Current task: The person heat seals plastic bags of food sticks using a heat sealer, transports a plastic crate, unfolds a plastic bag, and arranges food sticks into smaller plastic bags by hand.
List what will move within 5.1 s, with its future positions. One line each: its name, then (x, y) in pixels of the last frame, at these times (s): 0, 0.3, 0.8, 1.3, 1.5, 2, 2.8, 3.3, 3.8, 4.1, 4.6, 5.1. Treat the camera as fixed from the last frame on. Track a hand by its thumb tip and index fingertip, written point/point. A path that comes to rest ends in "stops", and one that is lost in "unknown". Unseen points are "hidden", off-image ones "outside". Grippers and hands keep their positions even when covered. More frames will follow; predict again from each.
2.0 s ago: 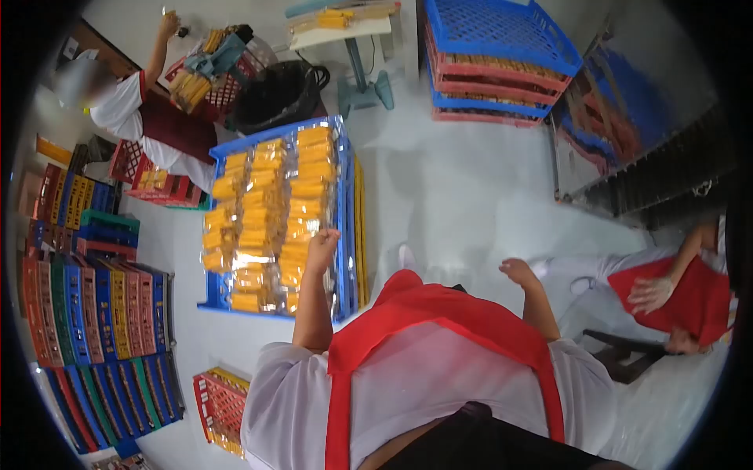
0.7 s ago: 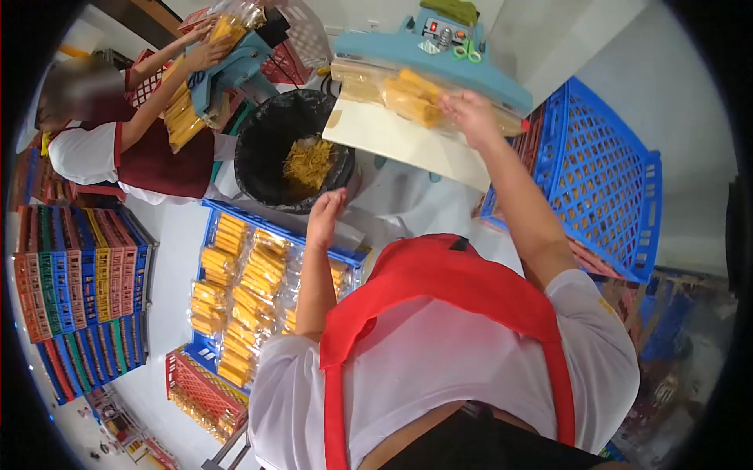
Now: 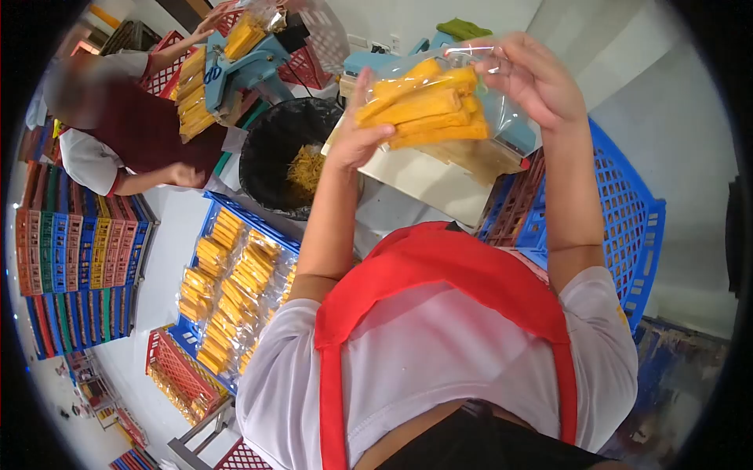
clear plastic bag of yellow food sticks: (426, 106) (404, 100) (383, 94) (388, 105) (387, 99) (368, 104) (364, 128) (361, 133) (362, 135) (350, 129) (343, 132) (369, 140)
left hand: (393, 129)/(371, 72) (366, 129)/(335, 34) (354, 131)/(319, 56) (365, 129)/(348, 71) (366, 123)/(342, 67) (345, 130)/(318, 78) (329, 148)/(315, 99) (317, 145)/(327, 107) (325, 153)/(326, 106) (309, 148)/(320, 108) (302, 151)/(305, 105) (346, 171)/(333, 86)
right hand: (515, 47)/(496, 46) (513, 108)/(483, 73) (452, 95)/(437, 72) (453, 96)/(440, 81) (454, 91)/(441, 74) (470, 67)/(461, 63) (440, 98)/(423, 86) (422, 119)/(402, 106) (419, 109)/(406, 100) (424, 78)/(412, 69) (456, 105)/(441, 84) (450, 149)/(422, 153)

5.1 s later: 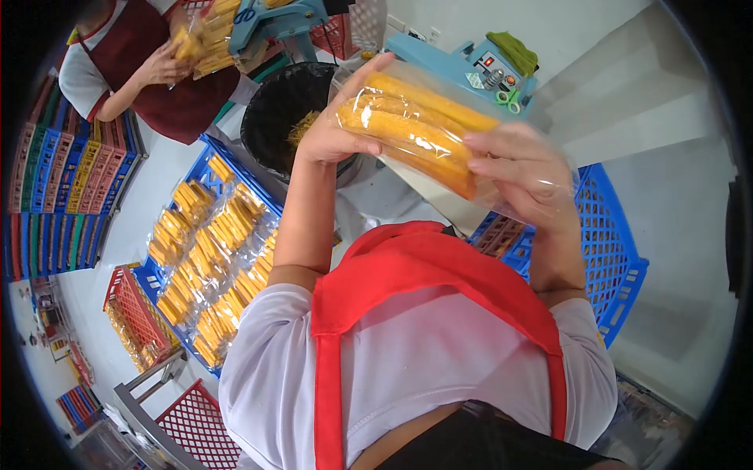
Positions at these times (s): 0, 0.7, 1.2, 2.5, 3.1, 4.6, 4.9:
clear plastic bag of yellow food sticks: (414, 129) (459, 111) (387, 94) (403, 90) (418, 83) (412, 70) (427, 38)
left hand: (382, 155)/(389, 60) (420, 135)/(372, 76) (335, 83)/(371, 64) (358, 83)/(389, 63) (388, 95)/(426, 98) (396, 81)/(406, 39) (420, 44)/(402, 15)
right hand: (497, 166)/(474, 162) (478, 78)/(478, 70) (435, 168)/(428, 157) (449, 147)/(453, 131) (443, 94)/(443, 83) (483, 80)/(426, 83) (495, 67)/(456, 55)

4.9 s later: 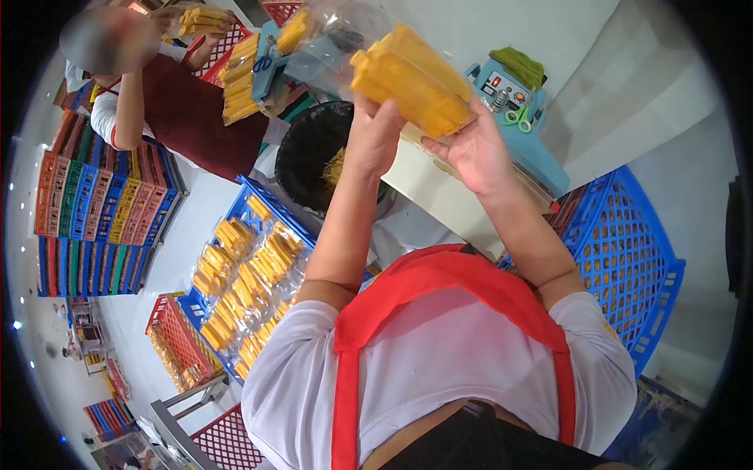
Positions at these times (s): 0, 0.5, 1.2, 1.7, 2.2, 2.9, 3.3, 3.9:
clear plastic bag of yellow food sticks: (411, 81) (427, 125) (422, 97) (349, 111) (346, 111) (360, 106) (366, 99) (390, 83)
left hand: (399, 92)/(384, 62) (420, 104)/(419, 60) (396, 137)/(378, 61) (308, 128)/(335, 93) (314, 122)/(335, 92) (332, 112)/(354, 86) (336, 108)/(360, 80) (364, 119)/(378, 119)
right hand: (479, 96)/(445, 89) (430, 170)/(413, 132) (440, 115)/(428, 77) (407, 159)/(409, 98) (416, 148)/(396, 125) (412, 142)/(399, 113) (419, 133)/(413, 113) (381, 32)/(388, 35)

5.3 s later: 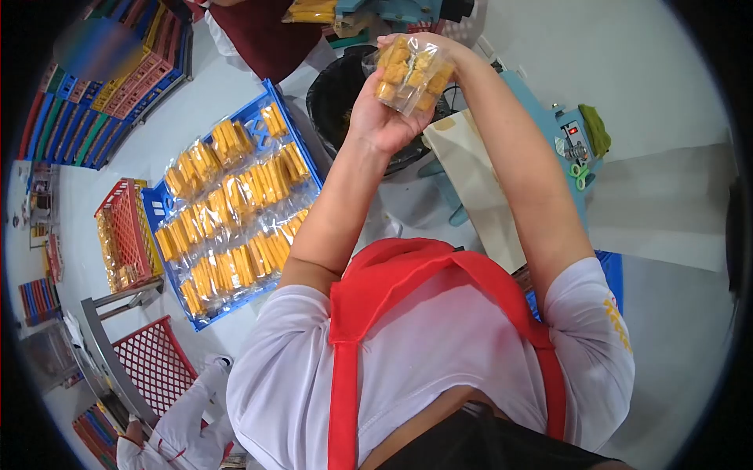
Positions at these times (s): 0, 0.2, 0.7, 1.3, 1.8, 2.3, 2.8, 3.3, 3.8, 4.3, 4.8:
clear plastic bag of yellow food sticks: (411, 74) (419, 80) (539, 121) (558, 189) (516, 188) (515, 219) (518, 206) (518, 217) (507, 221) (507, 215) (514, 219)
left hand: (388, 67)/(413, 61) (394, 67)/(426, 60) (530, 107)/(523, 75) (548, 207)/(559, 191) (514, 189)/(520, 172) (536, 190)/(536, 191) (536, 185)/(540, 174) (539, 179)/(539, 175) (530, 189)/(529, 186) (533, 184)/(535, 180) (539, 188)/(544, 179)
right hand: (380, 42)/(379, 54) (388, 39)/(388, 55) (566, 131)/(532, 103) (560, 220)/(584, 182) (531, 205)/(532, 190) (547, 212)/(544, 210) (547, 203)/(547, 196) (560, 200)/(564, 196) (556, 206)/(560, 204) (584, 201)/(589, 202) (585, 199)/(590, 198)

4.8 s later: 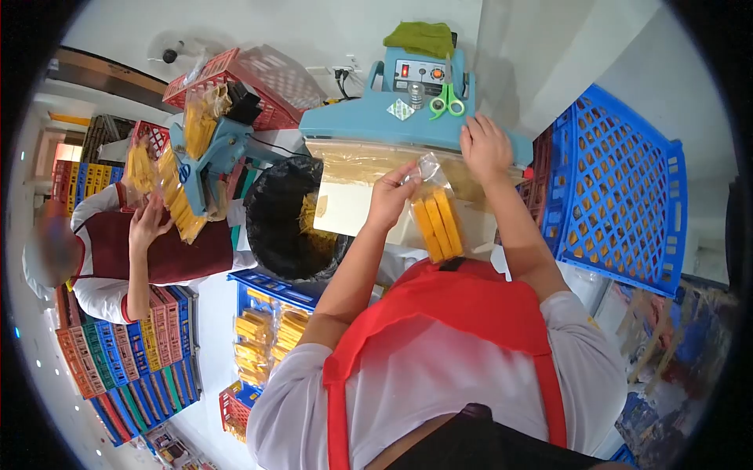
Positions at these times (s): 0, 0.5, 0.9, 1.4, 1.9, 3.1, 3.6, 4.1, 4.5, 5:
clear plastic bag of yellow food sticks: (435, 219) (415, 213) (378, 197) (378, 197) (378, 197) (384, 207) (379, 205) (401, 228) (410, 212) (412, 222)
light blue heat sealer with cream tray: (412, 125) (412, 125) (409, 131) (401, 129) (407, 104) (388, 157) stops
left hand: (417, 181)/(416, 164) (394, 172)/(391, 151) (346, 180)/(343, 173) (332, 184)/(331, 183) (326, 165)/(326, 163) (345, 191)/(350, 189) (350, 214)/(340, 197) (364, 201)/(362, 190) (379, 183)/(372, 169) (390, 202)/(399, 192)
right hand: (467, 129)/(471, 120) (468, 144)/(473, 134) (492, 138)/(498, 130) (486, 128)/(495, 125) (485, 99)/(493, 98) (382, 205)/(370, 155) (375, 210)/(371, 171) (388, 196)/(389, 192) (410, 178)/(416, 155) (409, 188)/(410, 165)

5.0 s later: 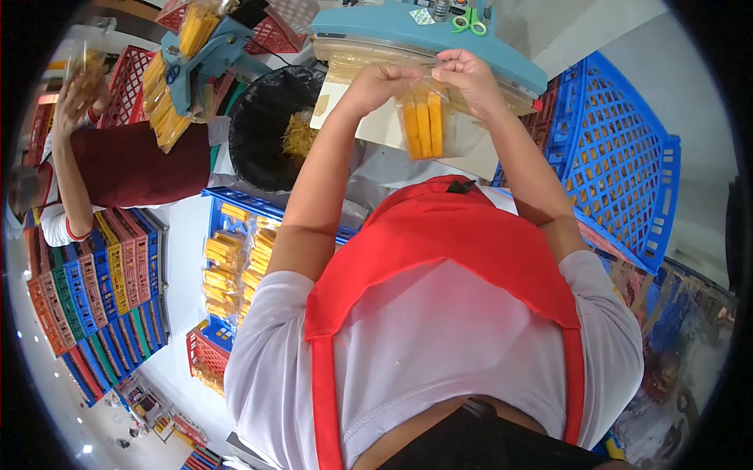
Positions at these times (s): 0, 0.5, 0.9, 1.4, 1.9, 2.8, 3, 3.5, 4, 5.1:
clear plastic bag of yellow food sticks: (422, 122) (430, 136) (407, 57) (400, 85) (441, 120) (417, 143) (417, 141) (419, 139) (418, 140) (374, 109)
left hand: (411, 85)/(421, 78) (423, 94)/(431, 88) (329, 86)/(379, 87) (335, 94)/(376, 108) (372, 85)/(395, 85) (401, 101)/(405, 106) (397, 103)/(402, 106) (387, 101)/(385, 91) (399, 98)/(404, 100) (366, 72)/(366, 67)
right hand: (436, 72)/(436, 56) (427, 100)/(421, 93) (436, 24)/(417, 27) (418, 83)/(388, 71) (434, 74)/(431, 76) (426, 101)/(424, 103) (426, 103)/(425, 96) (432, 93)/(436, 78) (430, 92)/(433, 78) (393, 70)/(394, 68)

